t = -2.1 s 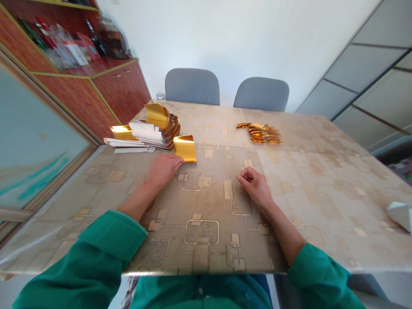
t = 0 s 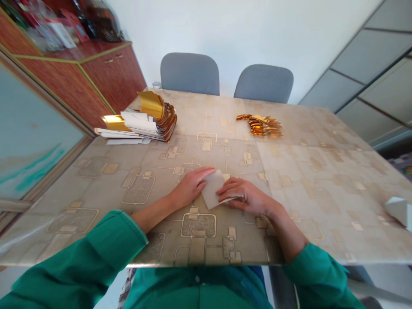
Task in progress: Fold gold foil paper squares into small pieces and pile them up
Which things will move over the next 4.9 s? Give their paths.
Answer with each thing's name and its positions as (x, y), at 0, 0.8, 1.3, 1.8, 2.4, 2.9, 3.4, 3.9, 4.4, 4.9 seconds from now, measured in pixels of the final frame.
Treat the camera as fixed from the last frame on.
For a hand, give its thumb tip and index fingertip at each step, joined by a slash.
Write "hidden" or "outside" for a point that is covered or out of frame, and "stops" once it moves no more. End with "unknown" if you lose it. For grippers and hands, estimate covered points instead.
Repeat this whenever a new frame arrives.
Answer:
left hand: (208, 181)/(216, 171) (211, 187)/(221, 182) (219, 217)/(222, 194) (220, 219)/(222, 193) (220, 222)/(222, 197) (219, 219)/(222, 196) (216, 220)/(221, 196) (199, 210)/(209, 198) (214, 196)/(210, 194) (213, 196)/(210, 195)
right hand: (224, 204)/(218, 206) (219, 185)/(222, 186) (222, 179)/(224, 184) (222, 178)/(227, 182) (225, 177)/(228, 180) (221, 185)/(222, 189) (227, 201)/(224, 195) (226, 198)/(223, 196) (223, 186)/(226, 191) (223, 194)/(226, 187)

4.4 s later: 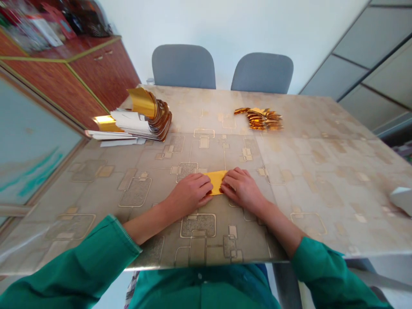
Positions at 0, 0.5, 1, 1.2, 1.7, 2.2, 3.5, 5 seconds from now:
left hand: (213, 194)/(209, 193) (212, 194)/(209, 193) (210, 190)/(208, 191) (210, 187)/(207, 188) (209, 182)/(209, 174) (210, 178)/(211, 173) (224, 216)/(221, 186) (212, 187)/(207, 186)
right hand: (221, 183)/(225, 188) (222, 191)/(225, 184) (222, 197)/(225, 187) (224, 187)/(225, 186) (223, 178)/(227, 183) (223, 176)/(227, 179) (224, 173)/(228, 179) (223, 182)/(227, 186)

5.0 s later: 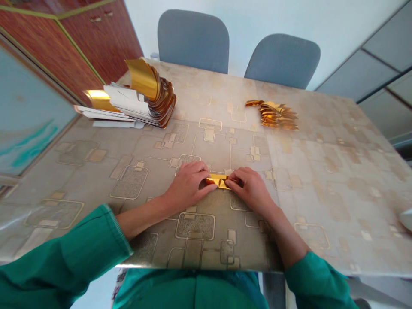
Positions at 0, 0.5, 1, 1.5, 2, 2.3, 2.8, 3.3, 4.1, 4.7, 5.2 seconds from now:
left hand: (215, 185)/(210, 183) (208, 180)/(203, 182) (208, 180)/(203, 182) (210, 179)/(203, 181) (213, 184)/(210, 178) (224, 208)/(226, 180) (223, 216)/(223, 181) (222, 213)/(223, 181) (208, 208)/(215, 182) (208, 207)/(214, 181) (209, 202)/(215, 180)
right hand: (227, 181)/(230, 185) (227, 178)/(231, 182) (227, 177)/(231, 181) (227, 176)/(230, 180) (227, 174)/(231, 178) (226, 174)/(231, 178) (227, 174)/(231, 178) (230, 173)/(230, 169) (223, 194)/(220, 175) (226, 201)/(225, 183) (220, 185)/(215, 176)

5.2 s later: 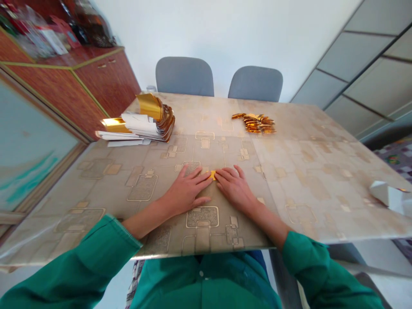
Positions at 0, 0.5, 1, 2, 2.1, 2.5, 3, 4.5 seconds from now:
left hand: (211, 198)/(214, 180) (207, 183)/(211, 181) (206, 179)/(207, 182) (216, 187)/(215, 174) (216, 185)/(214, 174) (216, 183)/(215, 166) (214, 184)/(214, 182) (209, 177)/(203, 178)
right hand: (218, 183)/(214, 177) (227, 178)/(224, 175) (221, 178)/(224, 175) (220, 183)/(218, 170) (220, 183)/(218, 176) (226, 175)/(223, 172) (223, 178)/(223, 174) (222, 178)/(225, 181)

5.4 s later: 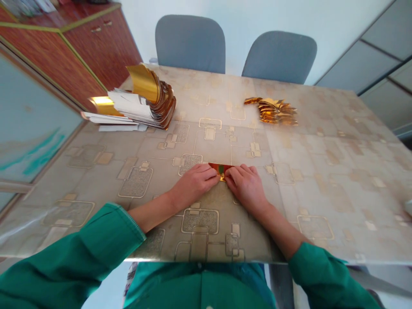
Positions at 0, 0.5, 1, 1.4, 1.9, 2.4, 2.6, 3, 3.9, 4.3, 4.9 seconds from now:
left hand: (216, 181)/(219, 181) (214, 187)/(224, 180) (201, 186)/(212, 181) (206, 186)/(217, 180) (206, 187)/(218, 182) (205, 185)/(213, 181) (210, 186)/(214, 182) (217, 186)/(219, 182) (211, 178)/(216, 176) (211, 181)/(222, 167) (213, 180)/(221, 169)
right hand: (226, 174)/(229, 179) (225, 182)/(224, 181) (231, 186)/(225, 182) (224, 189)/(221, 178) (226, 192)/(224, 180) (231, 189)/(228, 180) (234, 181)/(232, 181) (231, 169)/(229, 163) (231, 173)/(228, 175) (231, 177)/(228, 179) (230, 178)/(225, 177)

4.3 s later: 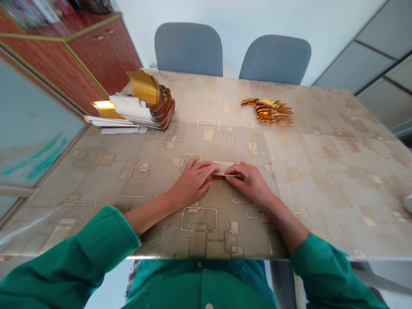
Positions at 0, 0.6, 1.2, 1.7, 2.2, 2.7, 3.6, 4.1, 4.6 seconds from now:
gold foil paper square with white back: (223, 171) (224, 173) (224, 176) (225, 178) (225, 179) (226, 180) (229, 179) (224, 181) (226, 181)
left hand: (210, 181)/(220, 167) (212, 180)/(219, 169) (211, 179)/(218, 180) (212, 181)/(217, 183) (211, 182)/(219, 182) (215, 193)/(220, 187) (219, 194)/(225, 188) (218, 192)/(223, 189) (220, 195)/(224, 180)
right hand: (229, 176)/(226, 178) (228, 177)/(223, 176) (228, 185)/(221, 181) (225, 198)/(223, 180) (237, 194)/(235, 182) (241, 190)/(235, 181) (228, 167)/(227, 168) (225, 181)/(223, 177) (233, 185)/(231, 176)

